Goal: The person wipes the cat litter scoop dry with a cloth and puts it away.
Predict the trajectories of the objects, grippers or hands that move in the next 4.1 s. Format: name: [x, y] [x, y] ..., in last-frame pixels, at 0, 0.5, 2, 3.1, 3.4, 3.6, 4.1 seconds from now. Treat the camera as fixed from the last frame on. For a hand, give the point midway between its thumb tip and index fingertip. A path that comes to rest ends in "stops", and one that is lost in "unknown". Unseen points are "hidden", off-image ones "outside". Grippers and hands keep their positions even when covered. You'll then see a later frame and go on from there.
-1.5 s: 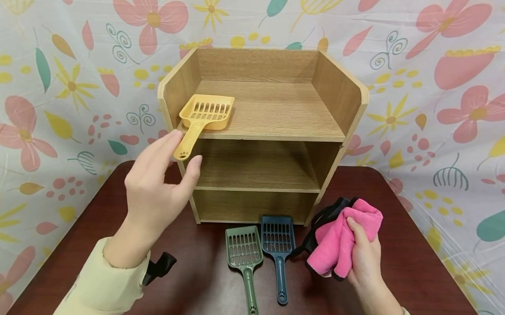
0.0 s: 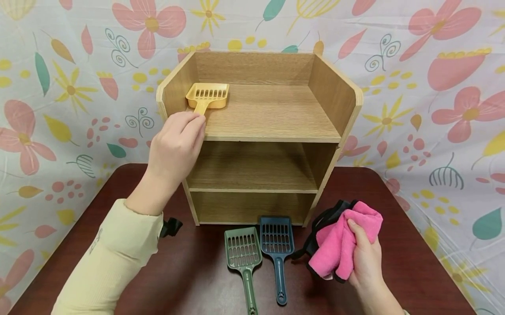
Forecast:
left hand: [210, 120] [213, 117] [220, 188] [239, 244] [242, 258] [244, 270] [252, 278]

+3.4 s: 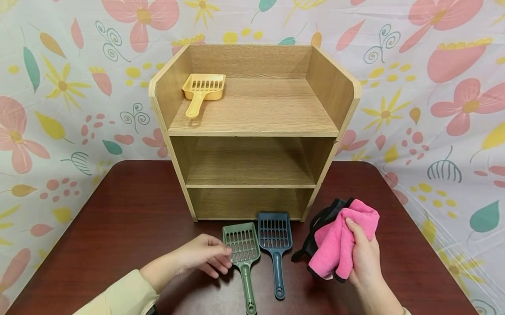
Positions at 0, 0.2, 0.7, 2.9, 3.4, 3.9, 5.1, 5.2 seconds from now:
green litter scoop: [243, 254] [243, 254] [243, 254] [231, 234] [251, 223] [274, 232] stops
pink and black cloth: [339, 238] [339, 237] [340, 237] hidden [324, 238] hidden [303, 231] [303, 231]
left hand: [240, 255] [242, 267] [250, 274] [220, 248] [236, 233] [257, 232] [262, 230] [261, 229]

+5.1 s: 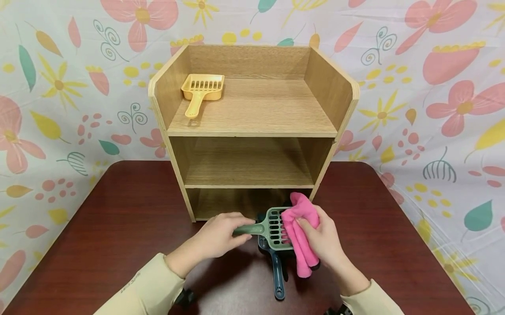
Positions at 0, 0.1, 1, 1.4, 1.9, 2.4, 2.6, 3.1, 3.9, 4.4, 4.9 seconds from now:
green litter scoop: [273, 228] [273, 228] [272, 228] [276, 233] [270, 226] [275, 234] [275, 234] [269, 226] [272, 229] [270, 225] [273, 215]
pink and black cloth: [301, 231] [301, 231] [296, 225] [289, 225] [295, 223] [286, 224] [287, 224] [294, 224] [295, 226] [303, 226] [307, 223]
left hand: [262, 230] [260, 229] [261, 221] [263, 222] [257, 219] [263, 221] [263, 221] [256, 219] [258, 220] [255, 218] [255, 215]
right hand: [306, 214] [307, 215] [295, 212] [285, 211] [292, 209] [285, 212] [286, 211] [294, 210] [295, 210] [307, 208] [316, 209]

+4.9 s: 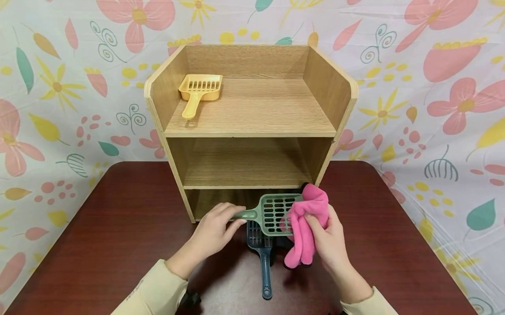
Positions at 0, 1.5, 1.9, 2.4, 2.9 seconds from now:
green litter scoop: [272, 215] [299, 209] [293, 209] [288, 206] [290, 205]
pink and black cloth: [307, 223] [318, 224] [324, 215] [308, 221] [313, 215]
left hand: [254, 215] [287, 231] [278, 225] [272, 221] [274, 222]
right hand: [316, 210] [342, 208] [349, 204] [329, 211] [334, 204]

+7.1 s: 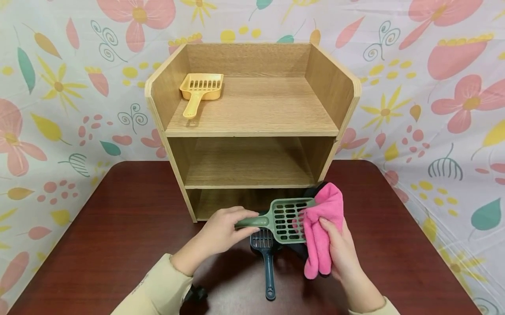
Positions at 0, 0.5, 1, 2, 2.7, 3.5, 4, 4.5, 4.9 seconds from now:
pink and black cloth: [321, 227] [309, 226] [295, 228] [296, 228] [313, 225] [304, 228] [298, 230] [308, 228] [311, 229]
right hand: [328, 214] [316, 213] [294, 222] [295, 220] [317, 215] [310, 221] [301, 223] [312, 222] [315, 220]

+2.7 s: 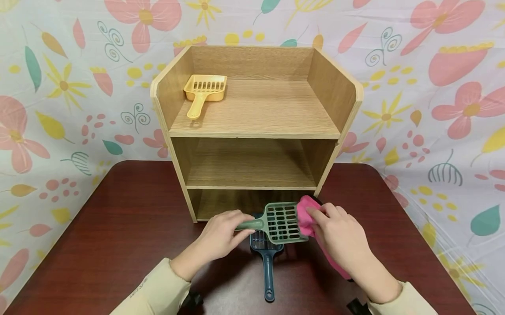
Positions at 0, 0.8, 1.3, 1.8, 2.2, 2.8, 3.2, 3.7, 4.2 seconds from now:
green litter scoop: [277, 223] [282, 228] [280, 229] [282, 228] [280, 228] [282, 229] [281, 232] [284, 244] [285, 253]
pink and black cloth: [313, 227] [305, 230] [298, 232] [308, 230] [311, 230] [307, 231] [322, 227] [303, 226] [303, 241]
left hand: [263, 227] [270, 230] [274, 230] [270, 230] [269, 230] [271, 231] [266, 233] [269, 239] [273, 242]
right hand: [317, 217] [310, 223] [301, 225] [312, 224] [315, 222] [311, 223] [327, 213] [306, 217] [289, 229]

